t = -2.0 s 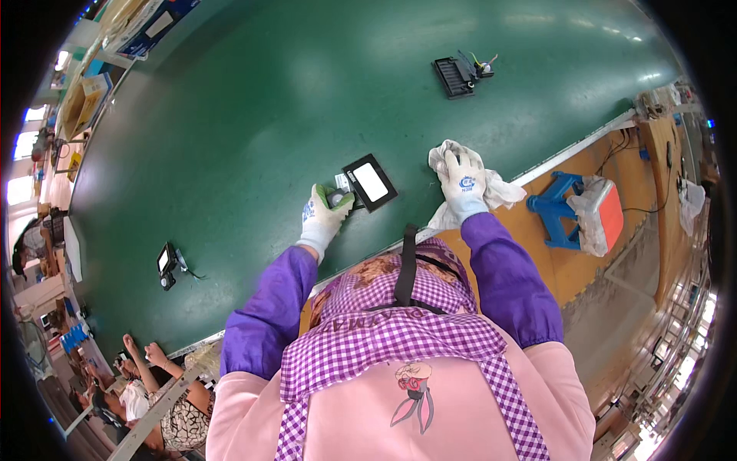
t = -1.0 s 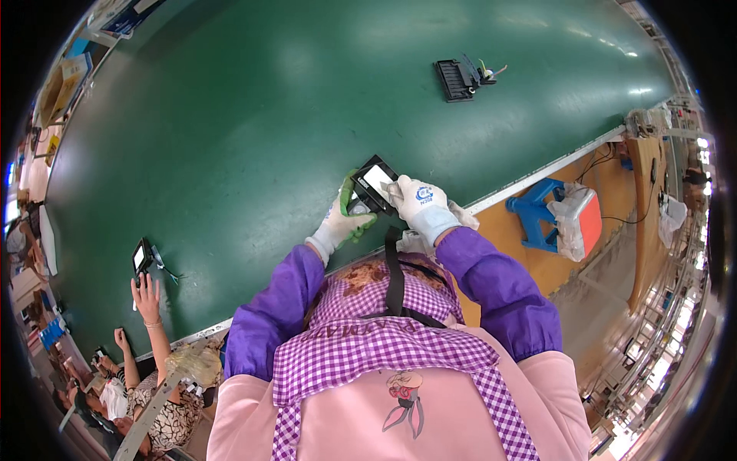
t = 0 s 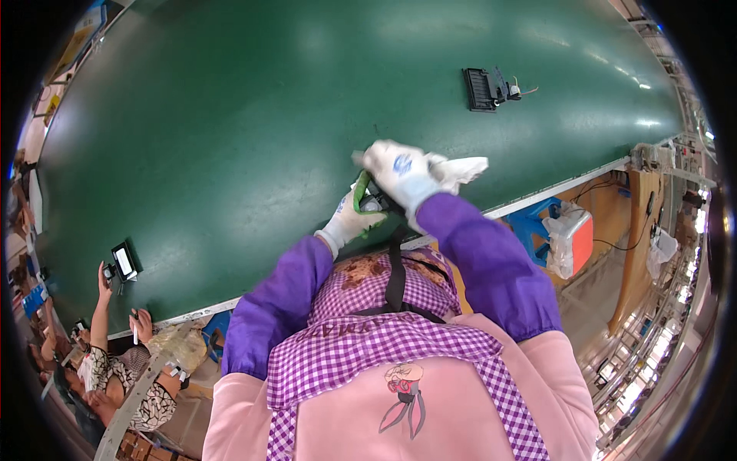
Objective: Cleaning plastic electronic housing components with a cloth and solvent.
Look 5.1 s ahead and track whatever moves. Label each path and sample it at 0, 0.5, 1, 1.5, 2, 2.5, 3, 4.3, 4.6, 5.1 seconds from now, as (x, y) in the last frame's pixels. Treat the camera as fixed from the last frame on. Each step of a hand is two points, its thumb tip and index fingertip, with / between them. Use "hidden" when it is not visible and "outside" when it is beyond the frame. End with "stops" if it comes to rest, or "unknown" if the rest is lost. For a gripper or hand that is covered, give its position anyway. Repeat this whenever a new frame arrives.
black floodlight housing: (373, 196) (392, 184) (369, 200) (391, 187) (375, 200) (390, 180) (392, 184) (88, 267) stops
black floodlight housing: (488, 89) (488, 89) (488, 89) (488, 89) (488, 89) (488, 89) (488, 89) (488, 89) (488, 89) (467, 93)
white cleaning cloth: (451, 171) (464, 211) (449, 185) (439, 212) (458, 179) (464, 209) (493, 212) (504, 203) (494, 204) (494, 213)
left hand: (382, 216)/(371, 172) (388, 218)/(376, 175) (383, 219)/(376, 178) (385, 218)/(376, 179) (386, 219)/(376, 174) (384, 216)/(375, 173) (386, 215)/(374, 172) (165, 248)/(170, 244) (456, 174)/(465, 136) (481, 119)/(490, 111)
right hand: (369, 160)/(374, 153) (385, 208)/(390, 201) (366, 167)/(374, 166) (436, 151)/(439, 158) (375, 169)/(384, 168) (386, 195)/(392, 189) (448, 176)/(452, 183) (462, 176)/(461, 179) (442, 183)/(452, 175) (445, 190)/(453, 182)

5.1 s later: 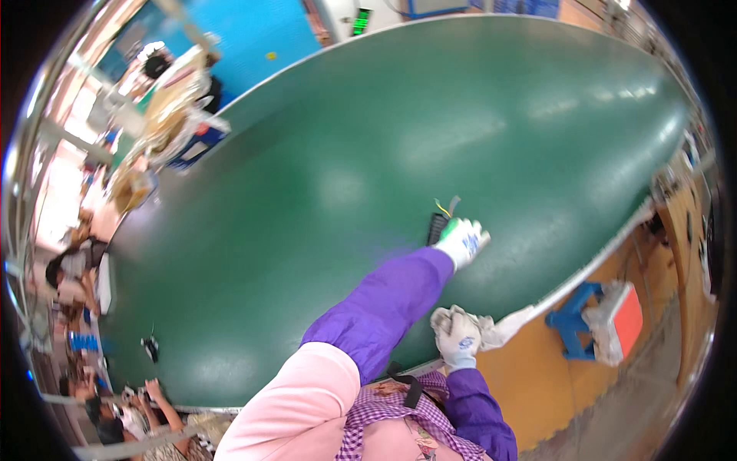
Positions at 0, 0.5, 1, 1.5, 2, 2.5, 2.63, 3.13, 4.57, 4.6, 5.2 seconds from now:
black floodlight housing: (440, 228) (369, 297) (375, 304) (376, 316) (371, 314) (377, 315) (366, 314) (364, 326) (367, 310) (368, 311) (369, 320)
white cleaning cloth: (493, 331) (487, 327) (487, 329) (483, 327) (437, 343) (440, 328) (422, 329) (413, 321) (417, 321) (417, 327) (405, 294)
left hand: (467, 245)/(475, 233) (367, 299)/(356, 283) (368, 312)/(364, 304) (378, 338)/(375, 323) (386, 339)/(366, 301) (387, 340)/(373, 303) (386, 341)/(375, 306) (394, 341)/(383, 307) (371, 338)/(371, 306) stops
right hand: (440, 321)/(449, 311) (454, 303)/(462, 294) (444, 305)/(456, 295) (446, 316)/(457, 301) (396, 307)/(407, 309) (401, 297)/(413, 299) (380, 306)/(393, 305) (374, 292)/(382, 291) (380, 322)/(388, 316) (376, 321)/(385, 317) (384, 290)/(390, 277)

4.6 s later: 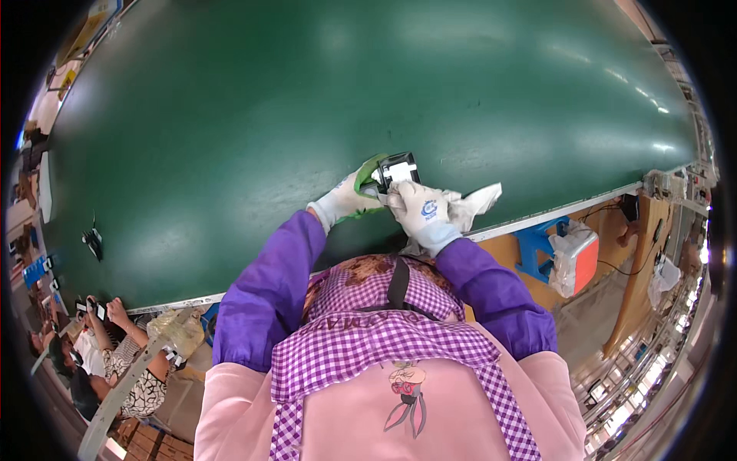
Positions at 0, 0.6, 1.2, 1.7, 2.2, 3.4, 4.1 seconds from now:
white cleaning cloth: (468, 206) (473, 164) (467, 163) (467, 163) (467, 163) (422, 139) (466, 224)
small blue scraper tool: hidden (424, 141) (405, 169) (404, 170) (442, 148) hidden hidden
right hand: (392, 187)/(399, 184) (416, 152)/(423, 139) (397, 169)/(397, 180) (397, 170)/(397, 182) (427, 148)/(424, 152) (413, 127)/(421, 111) (396, 196)/(401, 187)

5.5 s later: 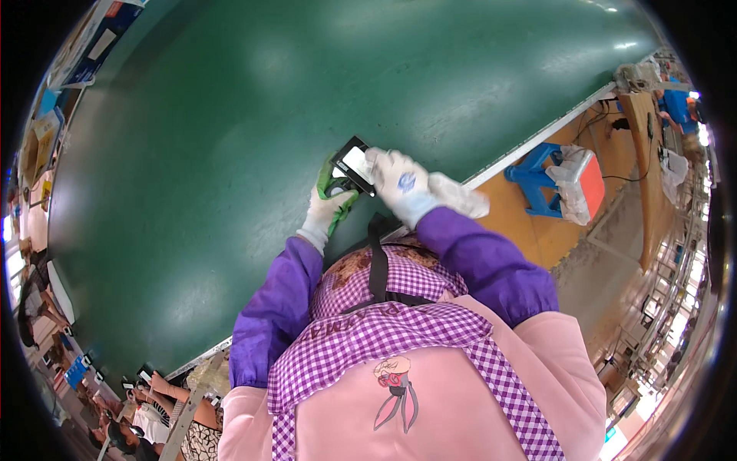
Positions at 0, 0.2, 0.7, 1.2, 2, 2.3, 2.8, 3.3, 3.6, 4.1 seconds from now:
black floodlight housing: (355, 166) (353, 164) (355, 169) (336, 194) (344, 166) (239, 219) (144, 364) (144, 364) (144, 364) hidden
white cleaning cloth: (456, 195) (435, 213) (400, 211) (406, 154) (417, 200) (421, 197) (412, 197) (374, 194) (385, 207) (178, 101)
left hand: (353, 192)/(344, 169) (353, 192)/(345, 173) (357, 194)/(338, 172) (353, 203)/(329, 176) (345, 194)/(321, 172) (238, 242)/(234, 237) (230, 267)/(206, 271) (253, 255)/(231, 246) (222, 253)/(201, 246) (213, 248)/(194, 244)
right hand: (369, 171)/(369, 161) (378, 181)/(379, 172) (390, 169)/(400, 164) (317, 159)/(319, 152) (398, 158)/(405, 161) (414, 150)/(419, 148) (409, 156)/(421, 153) (382, 201)/(388, 177) (382, 203)/(401, 182) (132, 46)/(174, 18)

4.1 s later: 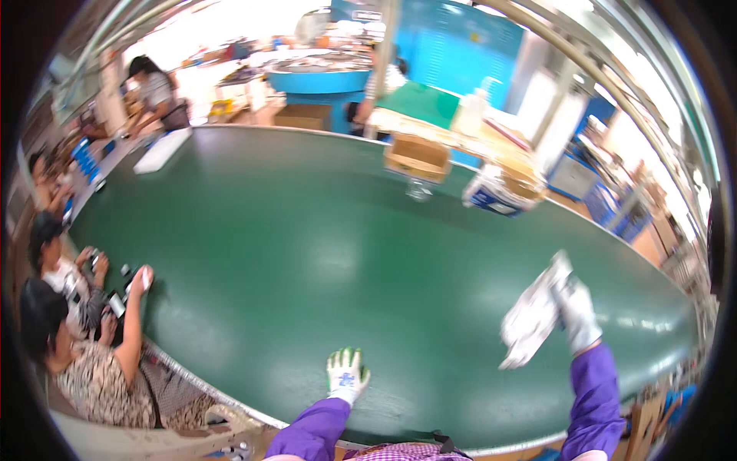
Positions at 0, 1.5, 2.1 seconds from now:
white cleaning cloth: (532, 316) (532, 165) (532, 165)
left hand: (367, 368)/(359, 350) (364, 356)/(360, 342) (470, 417)/(481, 400)
right hand: (559, 279)/(559, 280) outside outside

